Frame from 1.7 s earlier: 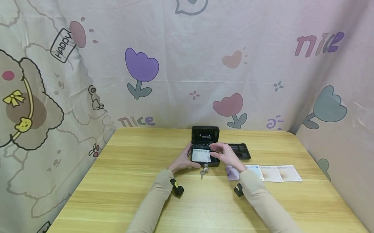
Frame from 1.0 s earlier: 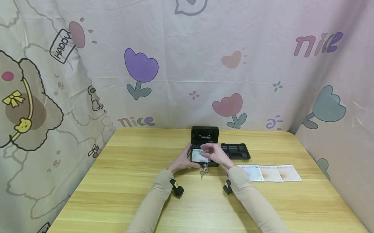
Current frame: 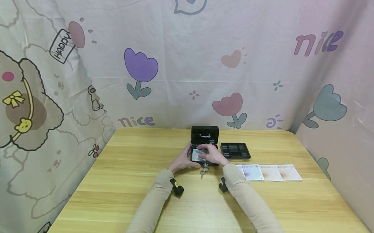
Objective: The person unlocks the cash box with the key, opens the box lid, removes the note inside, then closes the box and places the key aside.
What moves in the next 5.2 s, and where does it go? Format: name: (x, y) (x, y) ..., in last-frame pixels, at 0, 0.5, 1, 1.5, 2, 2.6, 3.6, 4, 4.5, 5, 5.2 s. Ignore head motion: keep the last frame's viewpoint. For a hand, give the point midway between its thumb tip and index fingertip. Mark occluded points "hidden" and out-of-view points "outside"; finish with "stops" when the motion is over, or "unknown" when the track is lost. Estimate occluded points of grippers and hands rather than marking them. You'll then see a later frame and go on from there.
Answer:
right hand: (194, 153) (194, 154) (194, 153) (194, 153) (194, 154) (194, 153) (195, 151) (197, 148) (198, 144) (201, 145) (203, 147)

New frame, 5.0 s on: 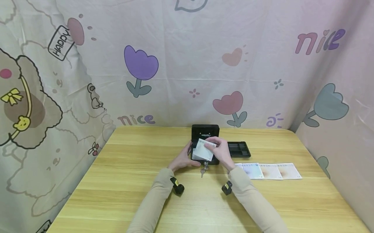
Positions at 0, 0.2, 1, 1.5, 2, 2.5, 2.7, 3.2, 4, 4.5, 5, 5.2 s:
pale green banknote: (205, 150) (206, 151) (216, 165) (229, 173) (238, 179) (241, 184) (241, 185) (241, 188) (240, 188) (239, 191) stops
right hand: (202, 144) (203, 145) (213, 158) (226, 167) (233, 174) (237, 180) (237, 181) (236, 184) (236, 184) (235, 181) (231, 173) (228, 167)

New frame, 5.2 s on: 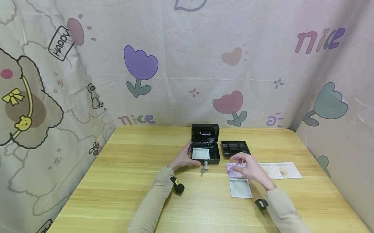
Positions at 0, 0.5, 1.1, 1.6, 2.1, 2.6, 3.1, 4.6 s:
right hand: (228, 167) (221, 157) (212, 149) (201, 149) (197, 149) (196, 151) stops

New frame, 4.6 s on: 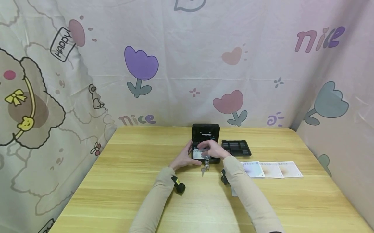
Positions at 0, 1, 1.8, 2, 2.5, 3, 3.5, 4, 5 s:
pale green banknote: (200, 153) (201, 153) (203, 152) (203, 152) (205, 150) (208, 147) (217, 154) (234, 163) (262, 180)
right hand: (196, 153) (196, 151) (196, 147) (196, 147) (200, 143) (204, 141) (214, 149) (231, 159) (258, 175)

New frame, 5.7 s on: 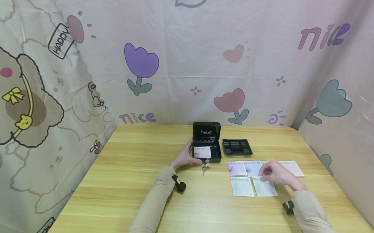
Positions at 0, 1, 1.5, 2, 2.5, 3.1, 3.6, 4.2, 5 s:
right hand: (258, 181) (255, 177) (248, 167) (228, 155) (211, 150) (200, 150) (197, 151) (197, 151) (198, 146)

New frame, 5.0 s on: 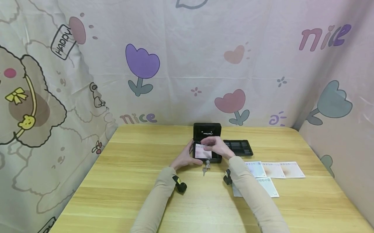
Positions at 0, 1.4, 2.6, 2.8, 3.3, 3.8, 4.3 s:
pink banknote: (203, 151) (209, 147) (235, 164) (246, 167) (266, 171) (280, 176) (290, 182)
right hand: (199, 147) (206, 139) (230, 155) (240, 158) (261, 163) (276, 167) (282, 174)

